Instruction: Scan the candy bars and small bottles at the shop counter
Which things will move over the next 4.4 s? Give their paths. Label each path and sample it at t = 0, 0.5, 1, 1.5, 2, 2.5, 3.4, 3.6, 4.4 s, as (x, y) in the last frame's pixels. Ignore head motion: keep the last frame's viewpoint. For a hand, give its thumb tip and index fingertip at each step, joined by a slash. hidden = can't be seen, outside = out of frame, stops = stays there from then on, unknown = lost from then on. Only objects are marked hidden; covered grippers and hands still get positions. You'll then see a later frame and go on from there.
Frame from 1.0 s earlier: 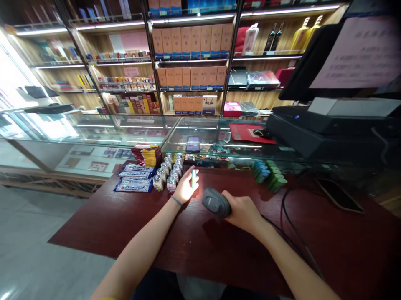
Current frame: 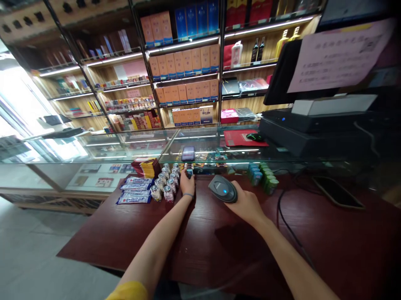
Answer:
gray handheld barcode scanner: (222, 189) (227, 187) (230, 186) (244, 176) (295, 166) (307, 168) (220, 193) (212, 203) (220, 193)
small blue-green candy pack: (257, 178) (257, 178) (257, 178) (257, 178) (257, 178) (257, 178) (190, 184) (190, 184) (188, 179)
left hand: (195, 175)/(188, 168) (193, 170)/(188, 167) (193, 170)/(188, 167) (198, 170)/(190, 164) (251, 181)/(248, 170) (259, 183)/(259, 175) (189, 179)/(190, 176) (188, 179)/(190, 176) (192, 181)/(187, 173)
right hand: (225, 197)/(228, 189) (229, 195)/(232, 188) (231, 194)/(233, 187) (242, 186)/(245, 176) (282, 172)/(286, 173) (293, 172)/(296, 175) (226, 201)/(225, 187) (220, 211)/(215, 196) (225, 201)/(225, 192)

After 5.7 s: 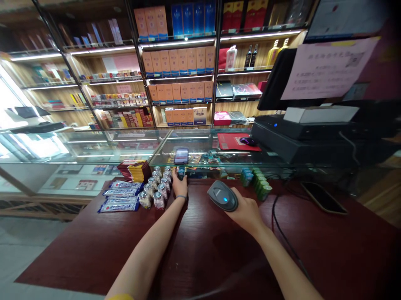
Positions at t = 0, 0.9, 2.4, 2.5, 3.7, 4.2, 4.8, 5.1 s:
gray handheld barcode scanner: (222, 197) (290, 176) (223, 195) (219, 200) (222, 197) (226, 194) (226, 194) (229, 191)
small blue-green candy pack: (247, 179) (240, 177) (184, 187) (183, 187) (179, 184) (181, 176) stops
left hand: (186, 176)/(175, 168) (242, 181)/(239, 171) (182, 184)/(182, 178) (182, 184)/(182, 178) (183, 186)/(179, 180) (183, 181)/(180, 174) (183, 179)/(179, 171) (185, 179)/(180, 170)
right hand: (225, 203)/(227, 196) (279, 183)/(281, 185) (225, 204)/(226, 195) (221, 209)/(221, 196) (223, 205)/(226, 197) (227, 202)/(230, 195) (226, 203)/(230, 194) (230, 200)/(233, 191)

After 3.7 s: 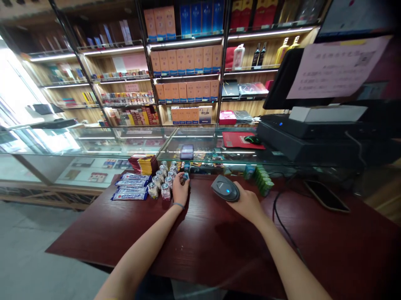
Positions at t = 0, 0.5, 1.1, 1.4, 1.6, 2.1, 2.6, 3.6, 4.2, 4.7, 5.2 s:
gray handheld barcode scanner: (226, 189) (230, 187) (229, 187) (232, 184) (240, 179) (278, 171) (282, 172) (230, 184) (216, 199) (220, 193) (223, 190)
small blue-green candy pack: (185, 178) (187, 170) stops
small blue-green candy pack: (249, 172) (249, 172) (249, 172) (249, 172) (249, 172) (249, 172) (249, 172) (195, 184) (194, 183) (186, 178) (185, 177)
left hand: (189, 179)/(185, 173) (189, 175)/(185, 168) (189, 173)/(185, 165) (191, 173)/(186, 164) (202, 174)/(199, 166) (249, 176)/(248, 165) (251, 176)/(252, 169) (194, 182)/(194, 175) (191, 180)/(190, 174) (190, 180)/(186, 174) (188, 178)/(186, 173)
right hand: (226, 197)/(229, 190) (230, 194)/(233, 188) (229, 195)/(233, 187) (233, 192)/(236, 185) (241, 188)/(244, 180) (272, 178)/(276, 172) (275, 179)/(279, 172) (231, 193)/(234, 186) (222, 206)/(221, 197) (224, 200)/(225, 193) (225, 198)/(228, 190)

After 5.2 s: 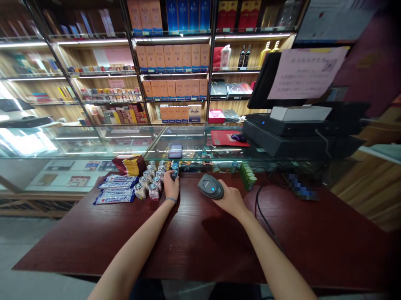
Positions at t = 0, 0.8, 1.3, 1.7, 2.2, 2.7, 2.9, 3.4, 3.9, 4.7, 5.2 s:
gray handheld barcode scanner: (211, 187) (215, 184) (238, 172) (266, 168) (269, 169) (250, 171) (234, 174) (199, 201) (201, 200) (206, 194) (208, 191)
small blue-green candy pack: (235, 167) (235, 167) (235, 167) (235, 167) (236, 168) (214, 172) (196, 180) (173, 183) (173, 183) (173, 179) (173, 177)
left hand: (177, 177)/(174, 172) (180, 175)/(173, 164) (211, 172)/(211, 163) (235, 170)/(237, 160) (236, 171)/(239, 167) (213, 171)/(210, 166) (195, 178)/(193, 171) (170, 179)/(172, 172) (171, 179)/(169, 172) (173, 180)/(175, 174) (174, 179)/(173, 170)
right hand: (212, 195)/(215, 187) (216, 191)/(219, 184) (237, 181)/(241, 171) (260, 176)/(263, 169) (264, 176)/(266, 169) (246, 178)/(250, 171) (233, 182)/(237, 173) (207, 207)/(201, 192) (208, 206)/(204, 196) (210, 201)/(209, 191) (212, 198)/(212, 188)

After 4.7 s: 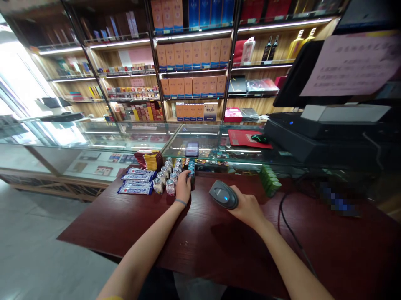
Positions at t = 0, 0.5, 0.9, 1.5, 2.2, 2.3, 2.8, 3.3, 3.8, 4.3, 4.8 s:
gray handheld barcode scanner: (224, 195) (226, 192) (255, 177) (319, 179) (284, 176) (271, 177) (216, 201) (215, 205) (226, 192) (239, 185) (242, 187)
small green candy pack: (273, 188) (273, 188) (273, 187) (274, 184) (225, 182) (211, 182) (189, 180) (190, 180) (196, 183) (209, 182) (205, 167)
left hand: (190, 178)/(191, 172) (190, 177)/(190, 168) (213, 178)/(214, 170) (276, 192)/(278, 182) (227, 180)/(222, 172) (212, 179)/(209, 171) (187, 176)/(187, 169) (187, 176)/(188, 170) (196, 182)/(193, 172) (213, 184)/(207, 175) (209, 169)/(206, 163)
right hand: (228, 203)/(227, 192) (231, 200)/(231, 190) (256, 187)/(259, 177) (305, 185)/(307, 188) (277, 185)/(278, 180) (267, 186)/(268, 180) (223, 208)/(221, 202) (225, 213)/(221, 204) (229, 200)/(230, 193) (243, 193)/(244, 187) (245, 194)/(245, 187)

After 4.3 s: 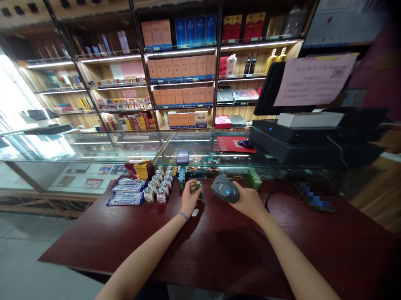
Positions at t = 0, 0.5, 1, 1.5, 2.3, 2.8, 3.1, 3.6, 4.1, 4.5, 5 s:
gray handheld barcode scanner: (225, 189) (228, 191) (228, 194) (229, 193) (277, 186) (298, 192) (276, 181) (226, 189) (208, 212) (217, 201) (227, 195)
small green candy pack: (198, 188) (196, 173) stops
small green candy pack: (256, 183) (256, 183) (256, 183) (256, 183) (257, 184) (257, 184) (239, 183) (187, 187) (182, 189) (186, 191) (196, 180)
left hand: (202, 189)/(196, 181) (199, 175)/(195, 170) (198, 172)/(193, 168) (200, 174)/(193, 167) (254, 191)/(251, 177) (258, 189)/(260, 182) (240, 183)/(236, 176) (186, 185)/(185, 177) (181, 185)/(182, 178) (189, 191)/(187, 180) (200, 182)/(195, 174)
right hand: (229, 197)/(230, 191) (231, 198)/(230, 191) (231, 199)/(228, 191) (231, 199)/(231, 193) (275, 197)/(272, 184) (295, 202)/(293, 195) (273, 191)/(273, 180) (229, 197)/(226, 185) (218, 219)/(212, 210) (222, 209)/(220, 199) (228, 203)/(229, 193)

